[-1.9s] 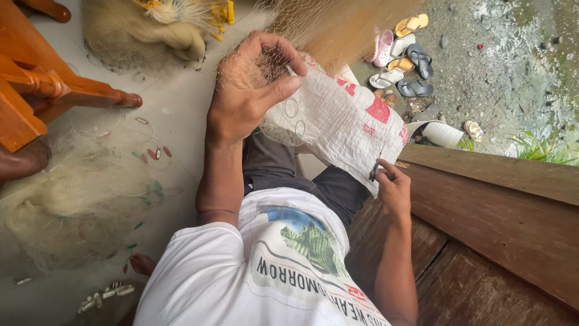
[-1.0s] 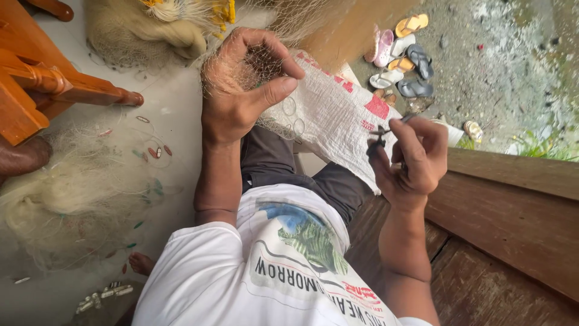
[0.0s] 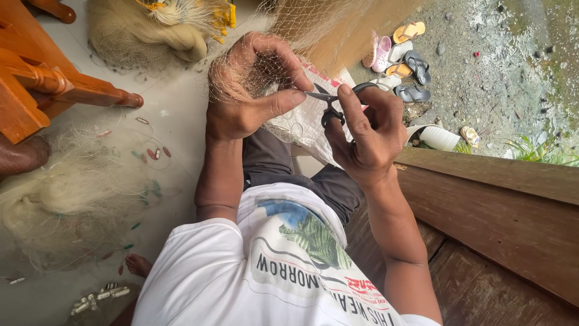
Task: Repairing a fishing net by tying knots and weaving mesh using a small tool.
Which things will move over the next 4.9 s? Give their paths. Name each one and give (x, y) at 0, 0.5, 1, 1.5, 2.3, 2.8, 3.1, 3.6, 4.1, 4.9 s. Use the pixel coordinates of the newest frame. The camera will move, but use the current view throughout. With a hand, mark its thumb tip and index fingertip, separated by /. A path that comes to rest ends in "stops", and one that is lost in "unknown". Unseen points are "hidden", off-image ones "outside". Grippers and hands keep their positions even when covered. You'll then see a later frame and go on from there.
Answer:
fine mesh fishing net: (258, 71) (274, 72) (282, 66) (282, 64) (273, 54) (282, 55) (265, 34) (256, 33) (259, 56) (272, 62)
small black-handled scissors: (334, 101) (347, 101) (350, 101) (350, 103) (394, 147) (377, 161) (375, 154) (367, 147) (377, 152) (377, 152)
left hand: (304, 90)/(293, 65) (321, 91)/(312, 68) (330, 87)/(320, 66) (331, 88)/(321, 62) (293, 60)/(288, 24) (295, 53)/(306, 40) (294, 41)/(282, 34) (297, 46)/(282, 45) (304, 58)/(287, 58) (284, 46)/(276, 37)
right hand: (337, 111)/(346, 90) (349, 112)/(357, 91) (358, 106)/(360, 90) (363, 109)/(361, 93) (393, 147)/(404, 138) (375, 165)/(382, 166) (372, 156)/(380, 153) (365, 143)/(374, 135) (311, 73)/(318, 67) (319, 84)/(318, 83)

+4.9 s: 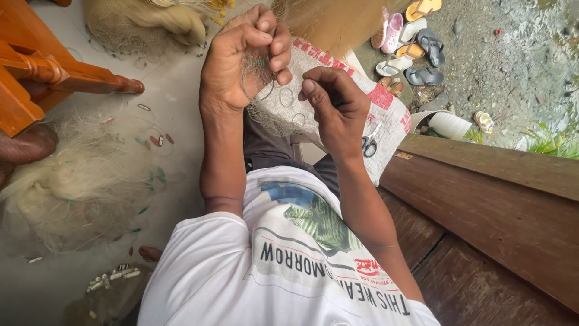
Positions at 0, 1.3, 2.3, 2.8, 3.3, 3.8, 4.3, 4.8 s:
fine mesh fishing net: (256, 59) (216, 61) (238, 60) (248, 63) (231, 59) (234, 55) (226, 70) (223, 91)
dark netting needle: hidden hidden hidden (378, 103) (500, 68) (457, 59) (393, 45) (374, 44)
left hand: (268, 42)/(260, 31) (246, 36)/(254, 63) (290, 73)/(251, 68) (309, 67)/(270, 67) (288, 61)/(255, 64) (292, 72)/(254, 66) (286, 84)/(254, 74) (283, 113)/(254, 84)
right hand: (307, 83)/(306, 80) (313, 73)/(309, 68) (323, 75)/(319, 68) (376, 120)/(345, 46) (464, 14)/(454, 1) outside (358, 70)/(328, 18) (350, 55)/(322, 29)

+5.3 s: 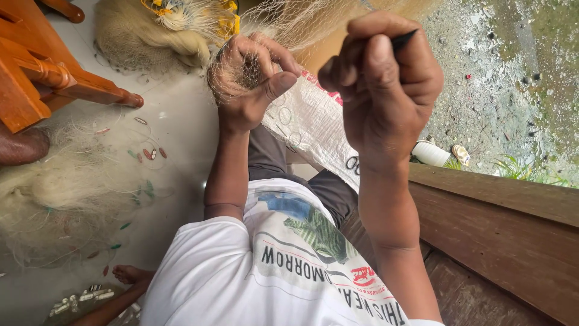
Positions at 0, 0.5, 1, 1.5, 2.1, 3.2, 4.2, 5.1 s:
fine mesh fishing net: (240, 71) (239, 67) (237, 62) (232, 64) (230, 68) (241, 69) (249, 59) (244, 60)
dark netting needle: (398, 42) (452, 87) (311, 81) (342, 89) (360, 86) (300, 82) (307, 97) (325, 106)
left hand: (292, 72)/(269, 74) (286, 73)/(264, 69) (282, 62)/(258, 64) (274, 71)/(253, 67) (275, 72)/(254, 69) (288, 84)/(265, 71) (294, 76)/(272, 60) (292, 79)/(269, 57)
right hand: (377, 44)/(356, 28) (455, 87)/(443, 64) (292, 77)/(296, 70) (308, 75)/(316, 82) (326, 76)/(332, 81) (312, 87)/(312, 68) (308, 97)/(310, 90) (353, 176)/(354, 159)

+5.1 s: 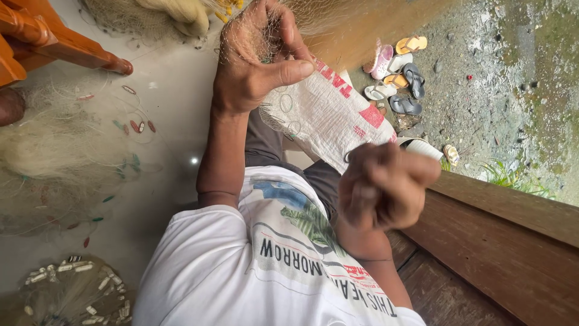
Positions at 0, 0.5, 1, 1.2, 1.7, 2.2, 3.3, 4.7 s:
fine mesh fishing net: (261, 38) (262, 41) (263, 35) (271, 35) (264, 40) (261, 39) (255, 41) (249, 45)
dark netting needle: (345, 101) (355, 108) (371, 97) (379, 91) (407, 72) (399, 83) (458, 106) hidden
left hand: (311, 66)/(289, 37) (314, 61)/(289, 37) (315, 55)/(284, 33) (318, 54)/(293, 39) (314, 61)/(285, 36) (313, 58)/(285, 37) (310, 59)/(286, 26) (302, 52)/(284, 32)
right hand: (373, 184)/(377, 166) (335, 92)/(350, 71) (561, 97)/(515, 105) (536, 45)/(428, 72) (422, 75)/(382, 88) (412, 81)/(376, 100) (494, 116)/(458, 106) (397, 76)/(403, 38)

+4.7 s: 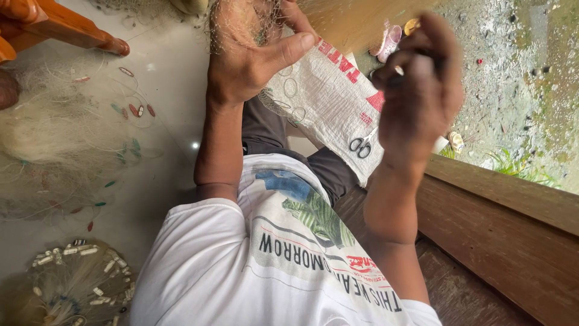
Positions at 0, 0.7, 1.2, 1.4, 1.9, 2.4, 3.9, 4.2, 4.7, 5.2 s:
fine mesh fishing net: (255, 23) (254, 30) (260, 26) (256, 25) (254, 23) (256, 32) (259, 42) (259, 48) (274, 28) (292, 20)
dark netting needle: hidden (332, 47) (301, 79) (295, 111) (303, 92) (327, 88) (338, 118) (347, 121) (375, 77) (405, 47)
left hand: (312, 32)/(295, 8) (313, 38)/(292, 7) (315, 40)/(297, 7) (313, 39)/(295, 8) (315, 43)/(300, 33) (312, 46)/(295, 10) (315, 51)/(297, 26) (313, 58)/(292, 36) (314, 30)/(298, 19) (318, 32)/(323, 28)
right hand: (416, 60)/(424, 17) (317, 51)/(324, 24) (293, 99)/(288, 95) (299, 149)/(292, 130) (309, 88)/(347, 42) (328, 91)/(336, 80) (325, 107)/(318, 107) (331, 118)/(325, 117) (353, 73)/(351, 77) (383, 45)/(383, 61)

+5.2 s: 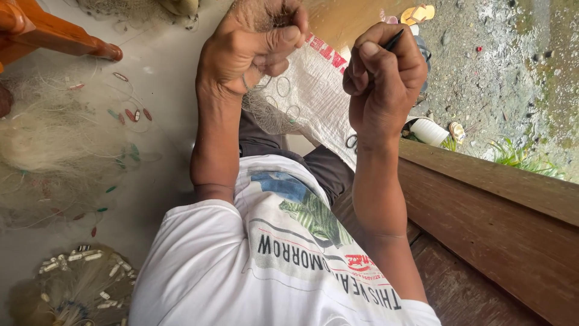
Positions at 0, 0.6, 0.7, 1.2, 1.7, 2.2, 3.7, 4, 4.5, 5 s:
fine mesh fishing net: (271, 23) (252, 35) (255, 44) (260, 47) (251, 18) (246, 28) (253, 31) (248, 33) (250, 34) (260, 40)
dark netting needle: (389, 44) (367, 88) (350, 115) (333, 100) (360, 54) (315, 43) (313, 49) (312, 51) (314, 55) (327, 57)
left hand: (299, 34)/(304, 30) (295, 56)/(290, 50) (300, 65)/(294, 57) (303, 58)/(303, 51) (284, 30)/(292, 34) (289, 41)/(297, 41) (292, 41)/(297, 47) (290, 43)/(295, 48) (292, 45)/(297, 47) (305, 51)/(303, 58)
right hand: (367, 44)/(368, 59) (344, 86)/(343, 89) (323, 110)/(320, 110) (307, 107)/(302, 65) (359, 57)/(348, 32) (321, 47)/(335, 46) (313, 58)/(310, 45) (313, 57)/(310, 48) (315, 65)/(330, 50) (341, 84)/(381, 22)

